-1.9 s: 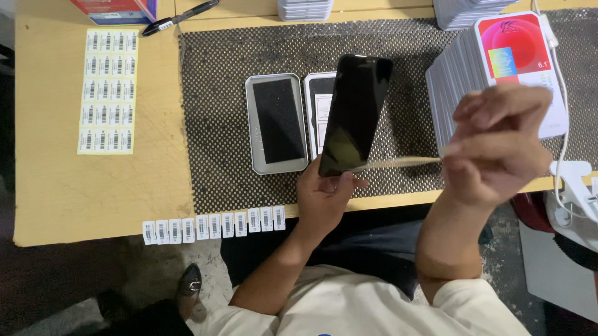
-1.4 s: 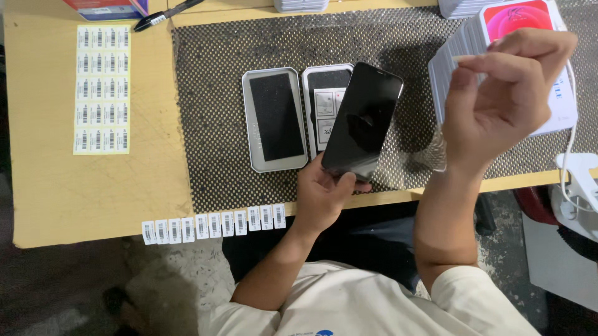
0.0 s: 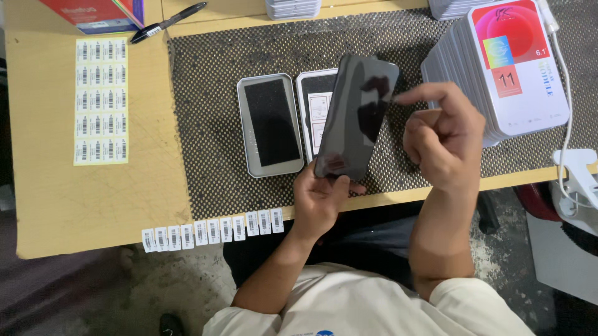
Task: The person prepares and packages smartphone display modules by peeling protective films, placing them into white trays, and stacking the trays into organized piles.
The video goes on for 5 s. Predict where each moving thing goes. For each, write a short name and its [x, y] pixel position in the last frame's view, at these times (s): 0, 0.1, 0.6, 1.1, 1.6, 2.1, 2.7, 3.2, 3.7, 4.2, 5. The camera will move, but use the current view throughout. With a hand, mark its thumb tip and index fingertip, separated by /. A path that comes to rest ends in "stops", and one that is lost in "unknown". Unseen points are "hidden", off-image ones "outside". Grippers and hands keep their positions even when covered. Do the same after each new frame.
black phone display module: [356, 118] [350, 116] [359, 119] [371, 126] [369, 159] [369, 162] [381, 129] [334, 124] [347, 131] [357, 135] [357, 129]
left hand: [345, 178]/[347, 165] [343, 178]/[344, 164] [350, 180]/[351, 176] [353, 184]/[346, 164] [363, 148]/[358, 119] [353, 143]/[357, 123] [361, 172]/[342, 115] [327, 159]/[324, 123] [331, 154]/[337, 127] [333, 164]/[308, 123] [325, 164]/[297, 124]
right hand: [415, 127]/[401, 100] [400, 131]/[394, 135] [358, 166]/[351, 155] [376, 161]/[371, 145] [378, 184]/[372, 174] [379, 187]/[371, 173] [383, 165]/[381, 144] [360, 156]/[386, 108] [359, 146]/[359, 121] [370, 149]/[373, 127] [352, 155]/[372, 121]

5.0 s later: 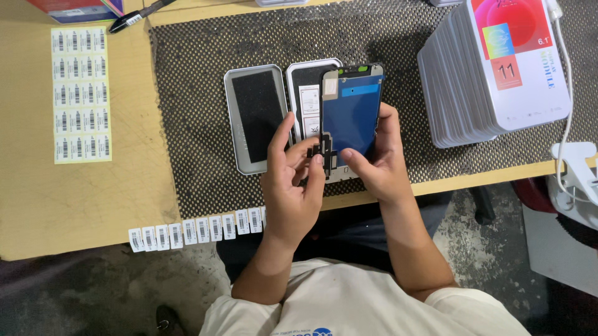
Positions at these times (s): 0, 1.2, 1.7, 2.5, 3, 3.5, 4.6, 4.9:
black phone display module: [349, 121] [353, 119] [355, 122] [352, 126] [348, 147] [342, 149] [311, 140] [235, 130]
left hand: [316, 158]/[285, 116] [330, 160]/[293, 112] [316, 166]/[291, 114] [338, 166]/[302, 116] [346, 190]/[338, 157] [340, 191]/[334, 153] [312, 190]/[308, 155] [258, 184]/[239, 149]
right hand: [344, 148]/[366, 112] [340, 146]/[368, 105] [342, 146]/[369, 108] [347, 147]/[369, 113] [397, 110]/[388, 102] [399, 105]/[387, 106] [354, 190]/[358, 183] [320, 234]/[311, 222]

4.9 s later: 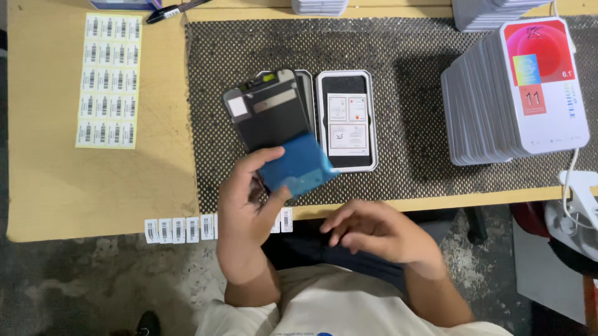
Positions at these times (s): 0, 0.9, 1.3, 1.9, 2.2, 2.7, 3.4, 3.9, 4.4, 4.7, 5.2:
black phone display module: [274, 131] [351, 159] [363, 159] [365, 169] [363, 168] [339, 139] [392, 135] [380, 131] [348, 115] stops
small barcode sticker: [286, 219] [394, 181] [374, 166] [371, 168] [366, 165] [345, 137] hidden hidden hidden hidden hidden
left hand: [290, 186]/[275, 150] [342, 202]/[348, 170] [349, 202]/[360, 176] [352, 210]/[358, 173] [358, 213]/[336, 142] [348, 186]/[313, 133] [369, 192]/[379, 151] [362, 177]/[348, 132] [341, 151]/[328, 116] [345, 147]/[333, 117] [367, 178]/[341, 142]
right hand: [343, 240]/[334, 228] [379, 191]/[397, 168] [363, 162]/[373, 152] [390, 163]/[432, 142] [397, 180]/[418, 126] [383, 190]/[388, 161] [401, 173]/[396, 146] [408, 158]/[394, 127] [373, 146]/[375, 118] [361, 156]/[360, 132] [360, 157]/[359, 130]

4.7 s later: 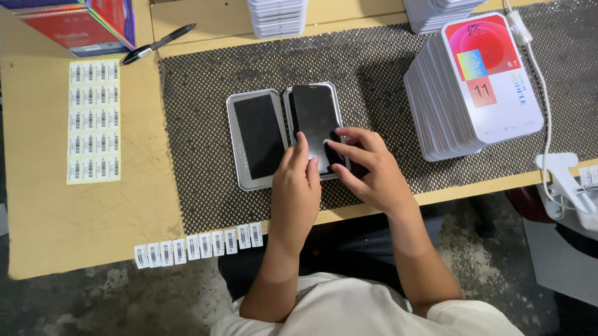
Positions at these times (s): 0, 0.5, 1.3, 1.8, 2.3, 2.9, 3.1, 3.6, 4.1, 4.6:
foam-lined printed tray lid: [258, 139] [258, 139] [258, 139] [262, 136] [297, 122] [317, 128] [318, 130] [316, 131] [320, 136] [322, 136]
left hand: [315, 158]/[302, 132] [337, 186]/[311, 154] [338, 209]/[322, 167] [281, 179]/[255, 151] [323, 176]/[292, 137] [328, 184]/[315, 148] [329, 182]/[317, 149] [328, 184]/[317, 152] [335, 192]/[315, 156] [350, 206]/[301, 143]
right hand: [332, 166]/[328, 143] [333, 166]/[327, 141] [332, 165]/[328, 142] [333, 165]/[330, 146] [335, 164]/[330, 146] [360, 160]/[338, 132] [363, 162]/[337, 134] [329, 145]/[329, 107] [307, 148]/[338, 101] [302, 171]/[333, 113]

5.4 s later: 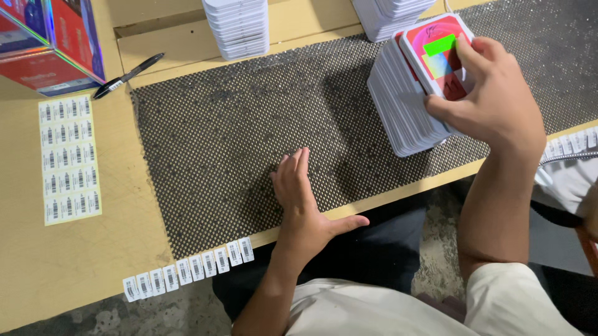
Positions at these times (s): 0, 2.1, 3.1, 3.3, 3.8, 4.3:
tray stack with blue tape: [237, 27] [237, 27] [237, 27] [237, 27] outside outside
left hand: [367, 222]/[308, 153] [343, 215]/[326, 174] [222, 124]/[233, 100] outside/[184, 4] outside outside
right hand: [433, 101]/[453, 63] [410, 184]/[402, 170] outside outside outside outside

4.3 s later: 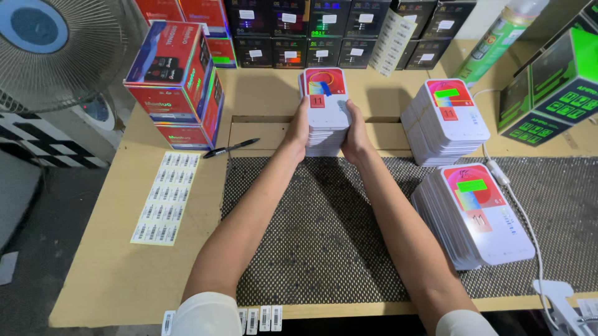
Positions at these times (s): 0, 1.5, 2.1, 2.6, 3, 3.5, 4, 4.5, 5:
foam-lined printed tray lid: [486, 213] [486, 213] [490, 203] [480, 200] [426, 142] [413, 95] stops
tall stack of white trays: [470, 217] [470, 217] [474, 204] [467, 204] [414, 152] [407, 111] [403, 112] [405, 112] [407, 113]
tray stack with blue tape: [325, 110] [258, 203] stops
left hand: [319, 85]/[317, 92] [326, 299]/[326, 247] [478, 245]/[431, 208] [462, 219]/[418, 203] [409, 153]/[375, 151] [393, 98]/[410, 107] [391, 104]/[385, 113] [381, 103]/[372, 92] [389, 103]/[388, 95]
right hand: [348, 91]/[333, 101] [467, 293]/[449, 241] [525, 212]/[491, 205] [500, 216]/[471, 205] [445, 152]/[422, 159] [421, 107]/[408, 99] [427, 106]/[415, 100] [444, 113]/[423, 93] [451, 117]/[434, 106]

